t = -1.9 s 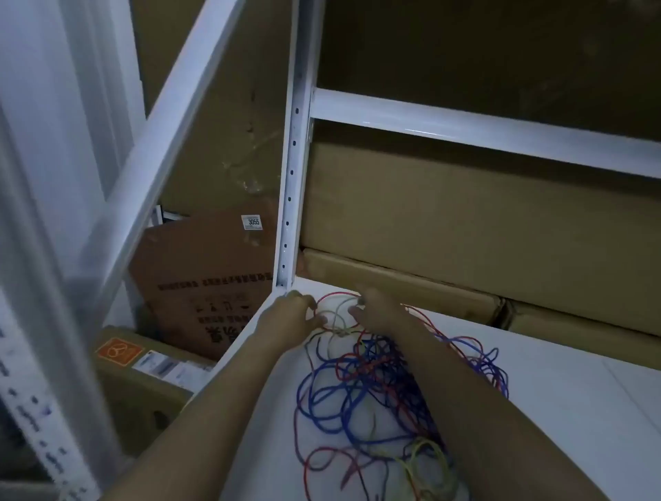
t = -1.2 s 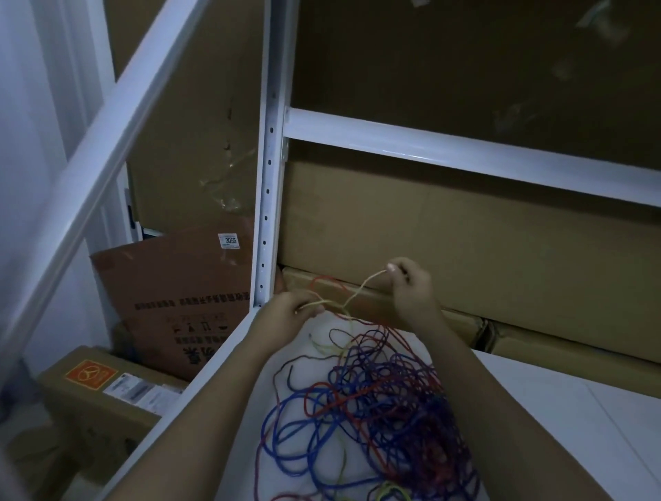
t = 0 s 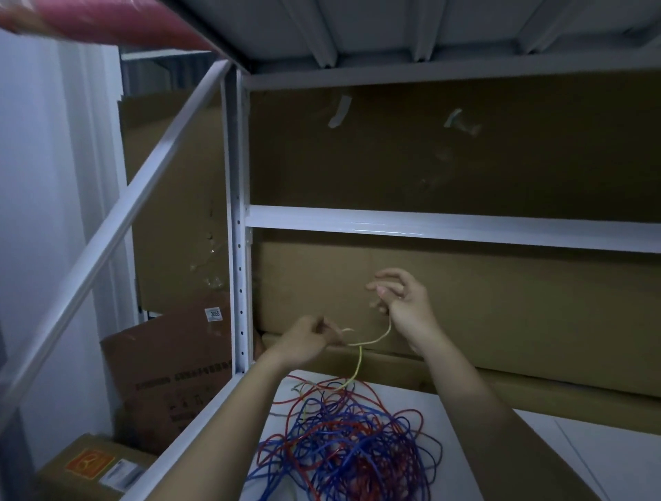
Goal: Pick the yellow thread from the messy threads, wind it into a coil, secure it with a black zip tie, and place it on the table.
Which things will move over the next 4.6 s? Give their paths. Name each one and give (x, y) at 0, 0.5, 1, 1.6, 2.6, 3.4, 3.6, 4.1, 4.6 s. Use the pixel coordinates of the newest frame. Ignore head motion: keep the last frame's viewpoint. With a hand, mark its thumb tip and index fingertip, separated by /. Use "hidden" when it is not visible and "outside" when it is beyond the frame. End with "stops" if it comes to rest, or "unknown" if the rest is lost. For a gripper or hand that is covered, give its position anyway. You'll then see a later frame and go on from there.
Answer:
yellow thread: (360, 348) (342, 337) (282, 328) (259, 335) (308, 313) (337, 299) (323, 311) (317, 326) (313, 316)
left hand: (338, 327)/(341, 332) (337, 267)/(338, 287) (262, 248)/(279, 258) (251, 277)/(250, 288) (275, 305)/(260, 323) (294, 279)/(313, 285) (305, 276)/(318, 275) (318, 299)/(314, 304) (291, 297)/(285, 319)
right hand: (378, 287)/(374, 276) (353, 277)/(349, 265) (281, 312)/(280, 307) (268, 335)/(254, 359) (322, 307)/(318, 306) (352, 311)/(344, 311) (332, 345)/(333, 353) (323, 343)/(318, 354) (310, 293)/(308, 303)

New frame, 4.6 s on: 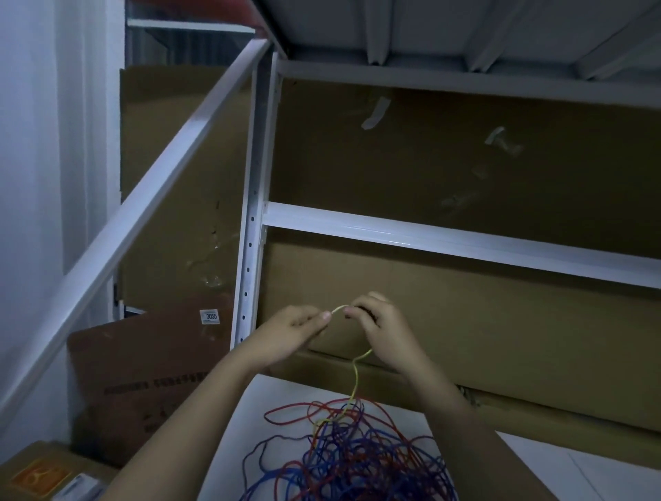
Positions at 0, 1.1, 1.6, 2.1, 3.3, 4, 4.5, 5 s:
yellow thread: (351, 336) (342, 331) (338, 345) (322, 376) (322, 320) (293, 325) (311, 328) (324, 336)
left hand: (331, 312)/(322, 337) (344, 281)/(347, 285) (339, 327)/(331, 336) (302, 338)/(288, 368) (295, 295)/(290, 324) (282, 285)/(291, 291) (314, 319)/(303, 330) (304, 306)/(291, 330)
right hand: (346, 308)/(343, 319) (338, 354)/(330, 360) (345, 362)/(338, 368) (302, 354)/(307, 350) (350, 338)/(341, 347) (300, 360)/(309, 371) (326, 342)/(327, 349) (310, 358)/(315, 377)

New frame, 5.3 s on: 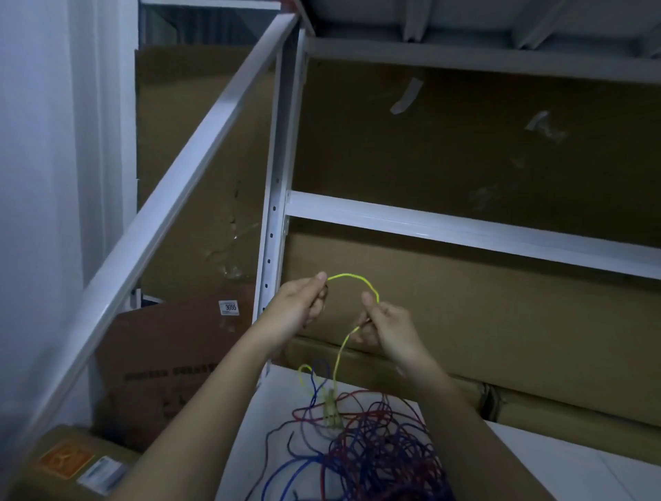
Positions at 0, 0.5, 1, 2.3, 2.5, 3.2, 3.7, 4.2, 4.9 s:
yellow thread: (356, 310) (377, 244) (362, 315) (364, 348) (373, 345) (372, 347) (361, 318) (348, 313) (354, 319)
left hand: (324, 274)/(321, 301) (355, 223)/(352, 258) (351, 265)/(359, 275) (339, 301)/(334, 328) (320, 299)/(316, 326) (334, 290)/(334, 316) (358, 299)/(353, 328) (339, 291)/(343, 296) (376, 324)/(354, 333)
right hand: (360, 295)/(360, 323) (421, 226)/(408, 237) (365, 327)/(367, 328) (380, 335)/(388, 364) (398, 333)/(391, 338) (388, 379)/(395, 384) (386, 327)/(372, 333) (351, 345)/(340, 351) (375, 341)/(371, 346)

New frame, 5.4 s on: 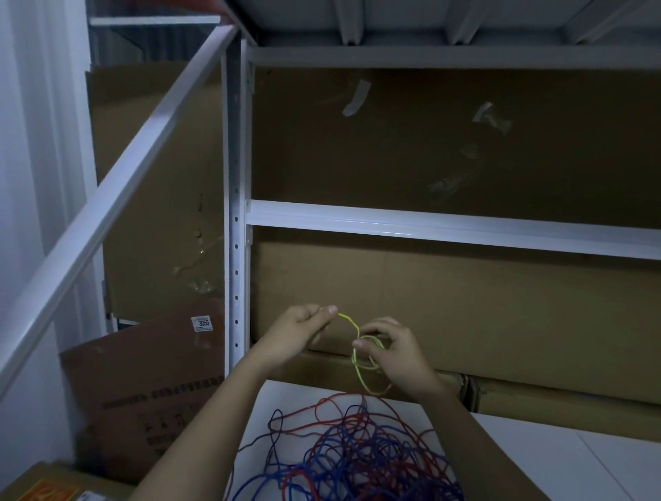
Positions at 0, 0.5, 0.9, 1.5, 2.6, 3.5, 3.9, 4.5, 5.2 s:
yellow thread: (360, 346) (355, 338) (333, 348) (333, 318) (324, 319) (322, 329) (339, 346) (341, 340) (324, 341)
left hand: (336, 306)/(324, 330) (296, 299)/(296, 326) (266, 286)/(270, 314) (315, 286)/(314, 313) (309, 286)/(311, 313) (339, 341)/(329, 343) (349, 355)/(348, 356) (348, 352)/(345, 350) (339, 346)/(336, 354)
right hand: (351, 342)/(354, 336) (379, 330)/(370, 337) (400, 411)/(398, 415) (336, 351)/(335, 355) (372, 311)/(375, 300) (354, 344)/(355, 361) (360, 348)/(361, 345) (349, 361)/(349, 375) (360, 345)/(361, 355)

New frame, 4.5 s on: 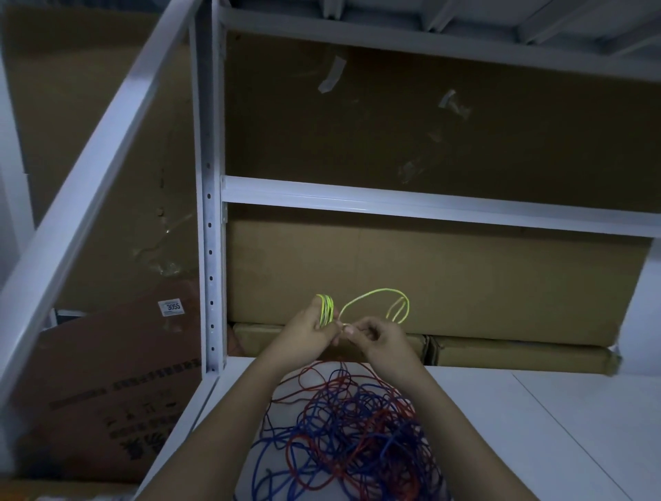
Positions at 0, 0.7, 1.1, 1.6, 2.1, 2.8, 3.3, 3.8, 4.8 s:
yellow thread: (336, 309) (318, 312) (331, 324) (343, 323) (299, 287) (306, 334) (298, 320) (298, 322) (324, 324)
left hand: (342, 319)/(339, 317) (333, 314)/(330, 323) (354, 314)/(327, 336) (351, 315)/(349, 332) (301, 268)/(312, 274) (330, 336)/(308, 348) (301, 312)/(295, 334) (285, 287)/(290, 312) (317, 302)/(333, 322)
right hand: (344, 327)/(346, 339) (352, 312)/(353, 322) (354, 301)/(345, 303) (360, 290)/(357, 285) (333, 339)/(320, 335) (333, 353)/(330, 340) (338, 344)/(338, 364) (352, 338)/(346, 348) (348, 322)/(339, 339)

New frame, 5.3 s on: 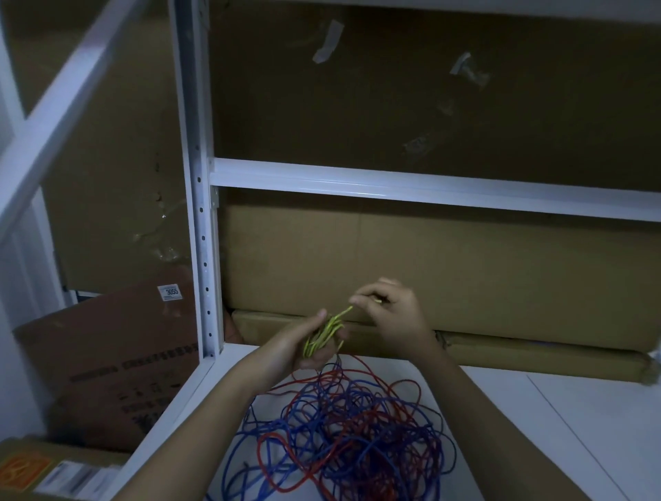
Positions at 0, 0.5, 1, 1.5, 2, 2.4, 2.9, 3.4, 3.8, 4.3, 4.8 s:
yellow thread: (323, 334) (301, 355) (287, 362) (323, 368) (410, 388) (557, 430) outside outside outside outside outside
left hand: (326, 307)/(349, 339) (300, 326)/(292, 356) (291, 334)/(281, 367) (320, 344)/(322, 354) (401, 355)/(405, 373) (536, 384)/(545, 421) outside outside outside outside outside
right hand: (350, 298)/(350, 301) (325, 342)/(311, 314) (297, 352)/(284, 341) (331, 357)/(318, 350) (416, 380)/(407, 385) (562, 419)/(563, 435) outside outside outside outside outside

